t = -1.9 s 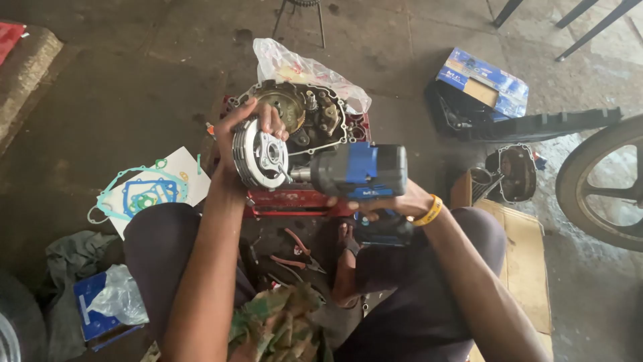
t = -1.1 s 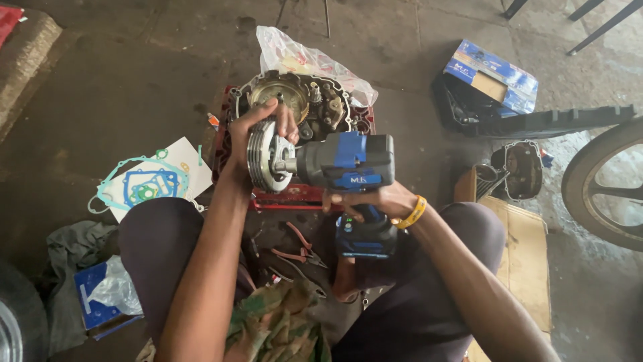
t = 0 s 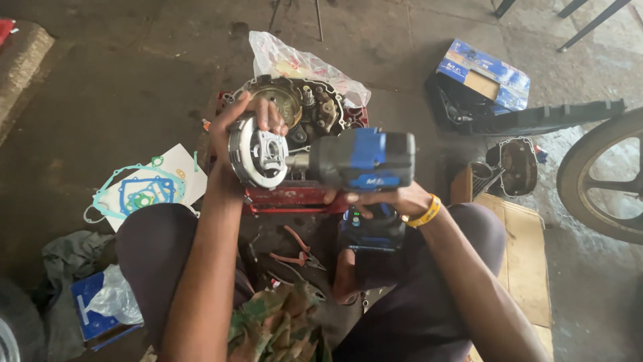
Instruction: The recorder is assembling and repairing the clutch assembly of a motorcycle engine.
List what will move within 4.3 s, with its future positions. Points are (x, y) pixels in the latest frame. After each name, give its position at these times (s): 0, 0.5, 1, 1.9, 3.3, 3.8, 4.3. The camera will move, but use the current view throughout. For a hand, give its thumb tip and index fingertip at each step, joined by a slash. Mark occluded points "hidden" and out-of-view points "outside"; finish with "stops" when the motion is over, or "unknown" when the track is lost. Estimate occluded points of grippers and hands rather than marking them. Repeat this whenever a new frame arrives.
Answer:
blue and black cordless impact wrench: (364, 163) (356, 154) (355, 148) (492, 136) (464, 159) (470, 156) (453, 158)
silver clutch hub: (259, 153) (263, 158) (280, 163) (328, 259) (317, 281) stops
small metal clutch lifter plate: (269, 153) (274, 157) (288, 163) hidden hidden hidden hidden
left hand: (241, 93)/(258, 128) (246, 92)/(263, 136) (251, 102)/(246, 131) (329, 258)/(318, 245) (365, 283)/(369, 272) (314, 290)/(302, 264) (320, 283)/(308, 257)
right hand: (350, 199)/(336, 186) (343, 187)/(334, 177) (338, 182)/(343, 186) (444, 153)/(438, 131) (418, 170)/(420, 157) (425, 170)/(422, 158) (413, 173)/(414, 166)

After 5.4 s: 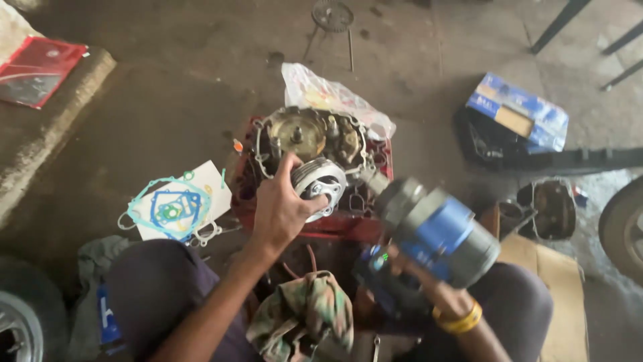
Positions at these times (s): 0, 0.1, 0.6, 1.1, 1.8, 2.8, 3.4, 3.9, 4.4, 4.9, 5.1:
blue and black cordless impact wrench: (437, 233) (413, 246) (388, 241) (374, 242) (379, 238) (433, 252) outside hidden hidden hidden hidden
silver clutch hub: (320, 187) (319, 184) (320, 178) (321, 173) (322, 167) (320, 180) (279, 190) (322, 195) (327, 194) (331, 207) (328, 213)
small metal clutch lifter plate: (321, 195) (325, 193) (326, 186) (325, 184) (328, 176) (317, 179) (267, 188) (310, 197) (318, 199) (326, 213) (325, 218)
stack of clutch plates: (310, 173) (311, 175) (316, 172) (315, 166) (315, 159) hidden hidden hidden hidden hidden hidden
left hand: (328, 197)/(306, 169) (329, 193)/(303, 167) (333, 192)/(304, 160) (335, 184)/(302, 156) (338, 177)/(306, 149) (325, 179)/(294, 154) (268, 195)/(267, 175) (303, 202)/(292, 177) (315, 207)/(308, 180) (319, 218)/(317, 188) (325, 221)/(317, 191)
right hand: (387, 244)/(385, 230) (369, 255)/(369, 236) (362, 263)/(359, 248) (357, 267)/(345, 258) (352, 260)/(350, 250) (400, 273)/(409, 235) (559, 335)/(544, 324) (409, 265)/(411, 262) (465, 328)/(467, 318) (565, 259)/(574, 237) (367, 235)/(364, 200)

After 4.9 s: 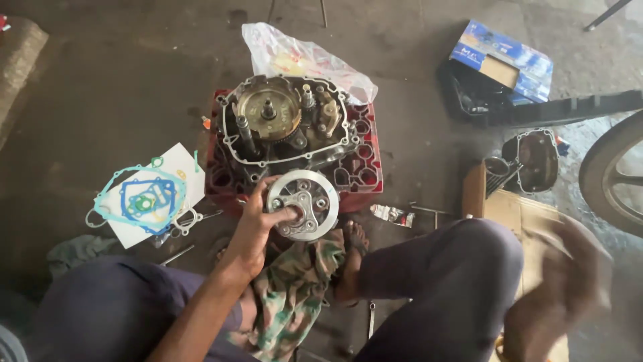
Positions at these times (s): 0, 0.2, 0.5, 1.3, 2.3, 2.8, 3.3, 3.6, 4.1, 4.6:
silver clutch hub: (302, 205) (303, 209) (302, 197) (288, 160) (302, 169) (316, 192) (308, 194) (270, 176) (285, 181) (320, 189)
small metal clutch lifter plate: (297, 211) (298, 216) (297, 214) hidden (304, 286) (304, 286) (304, 286) hidden hidden hidden
round silver clutch pressure plate: hidden hidden hidden hidden hidden (308, 190) (300, 192) (305, 191) (313, 189) (322, 186)
stack of clutch plates: hidden hidden hidden hidden hidden (325, 196) (316, 197) (252, 172) (269, 178) hidden
left hand: (292, 215)/(288, 182) (300, 216)/(291, 184) (292, 195)/(298, 178) (263, 150)/(263, 137) (269, 155)/(276, 147) (322, 221)/(312, 164) (314, 224)/(306, 153) (276, 181)/(276, 135) (267, 171)/(290, 143) (273, 170)/(281, 158)
right hand: (545, 245)/(554, 221) (341, 234)/(337, 195) (311, 203)/(308, 193) (315, 268)/(311, 271) (328, 166)/(313, 151) (346, 173)/(317, 150) (324, 202)/(309, 189) (316, 285)/(307, 275) (307, 245)/(304, 247) (349, 178)/(337, 158)

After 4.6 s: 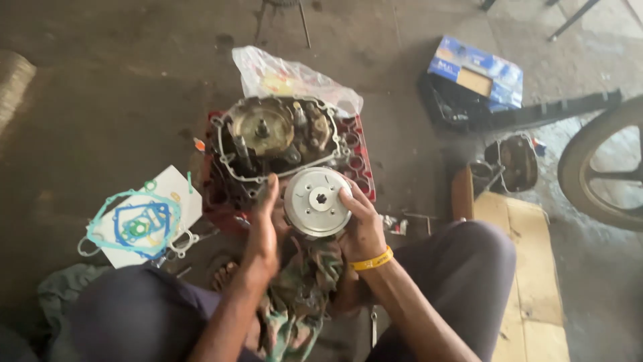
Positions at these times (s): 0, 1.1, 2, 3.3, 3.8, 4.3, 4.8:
silver clutch hub: (318, 203) (302, 180) (302, 180) (306, 168) (304, 154) (295, 150) (285, 151)
round silver clutch pressure plate: (320, 200) (307, 179) (306, 178) hidden hidden hidden hidden
clutch friction plate ring: hidden hidden hidden (305, 168) (302, 155) (293, 150) (325, 121)
left hand: (273, 188)/(279, 176) (277, 181)/(305, 167) (277, 182)/(296, 168) (261, 171)/(280, 152) (256, 154)/(282, 131) (240, 148)/(269, 118) (228, 148)/(261, 114)
right hand: (344, 190)/(332, 173) (298, 218)/(296, 130) (299, 217)/(293, 145) (370, 344)/(352, 273) (309, 196)/(308, 106) (300, 197)/(301, 103) (316, 174)/(345, 80)

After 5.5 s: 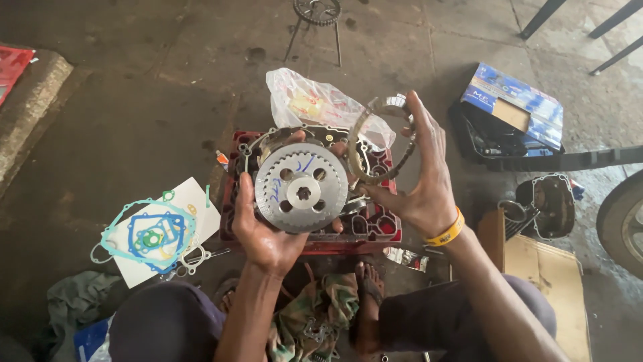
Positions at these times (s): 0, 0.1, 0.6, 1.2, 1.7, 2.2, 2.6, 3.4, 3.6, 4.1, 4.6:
silver clutch hub: (301, 188) (300, 189) (303, 194) (313, 198) (316, 222) (310, 193) (330, 198) (333, 205) (334, 207) (328, 202) (323, 207)
clutch friction plate ring: (383, 140) (381, 138) (388, 135) (366, 153) (376, 163) hidden hidden hidden hidden hidden hidden
stack of clutch plates: (300, 189) (299, 189) (302, 193) (312, 198) (314, 219) (304, 194) (318, 198) (324, 205) stops
left hand: (239, 173)/(299, 144) (239, 170)/(301, 142) (231, 177)/(304, 137) (242, 181)/(309, 145) (229, 218)/(311, 151) (243, 183)/(294, 147) (283, 186)/(318, 150) (303, 193)/(314, 158) (311, 193)/(319, 159) (312, 186)/(319, 157) (315, 190)/(315, 162)
right hand: (363, 191)/(415, 95) (365, 189)/(417, 94) (359, 188)/(450, 98) (357, 201)/(421, 105) (352, 210)/(454, 130) (364, 215)/(372, 123) (332, 253)/(339, 143) (338, 260)/(331, 154) (337, 260)/(331, 155) (337, 258)/(331, 155) (332, 262)/(327, 157)

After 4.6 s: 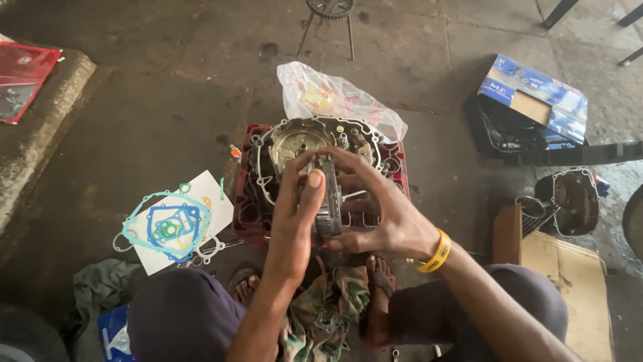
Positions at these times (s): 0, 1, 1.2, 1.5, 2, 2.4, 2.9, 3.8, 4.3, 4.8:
silver clutch hub: (327, 197) (326, 197) (328, 197) (328, 198) (319, 208) (311, 206) (295, 198) (333, 215) (335, 208) (320, 216)
stack of clutch plates: (328, 196) (330, 196) (333, 196) (335, 198) (348, 192) (374, 186) (381, 185) (329, 214) (337, 206) (348, 219)
left hand: (318, 180)/(320, 153) (328, 190)/(315, 157) (327, 189)/(320, 156) (315, 185)/(323, 157) (286, 180)/(317, 156) (257, 187)/(309, 152) (222, 179)/(292, 139) (292, 201)/(320, 168) (307, 207)/(317, 167) (299, 196)/(320, 169)
right hand: (334, 251)/(332, 148) (329, 242)/(324, 146) (328, 243)/(322, 146) (327, 244)/(328, 146) (340, 235)/(342, 142) (366, 223)/(364, 129) (382, 213)/(373, 122) (319, 267)/(327, 162) (320, 259)/(327, 160) (344, 220)/(344, 169)

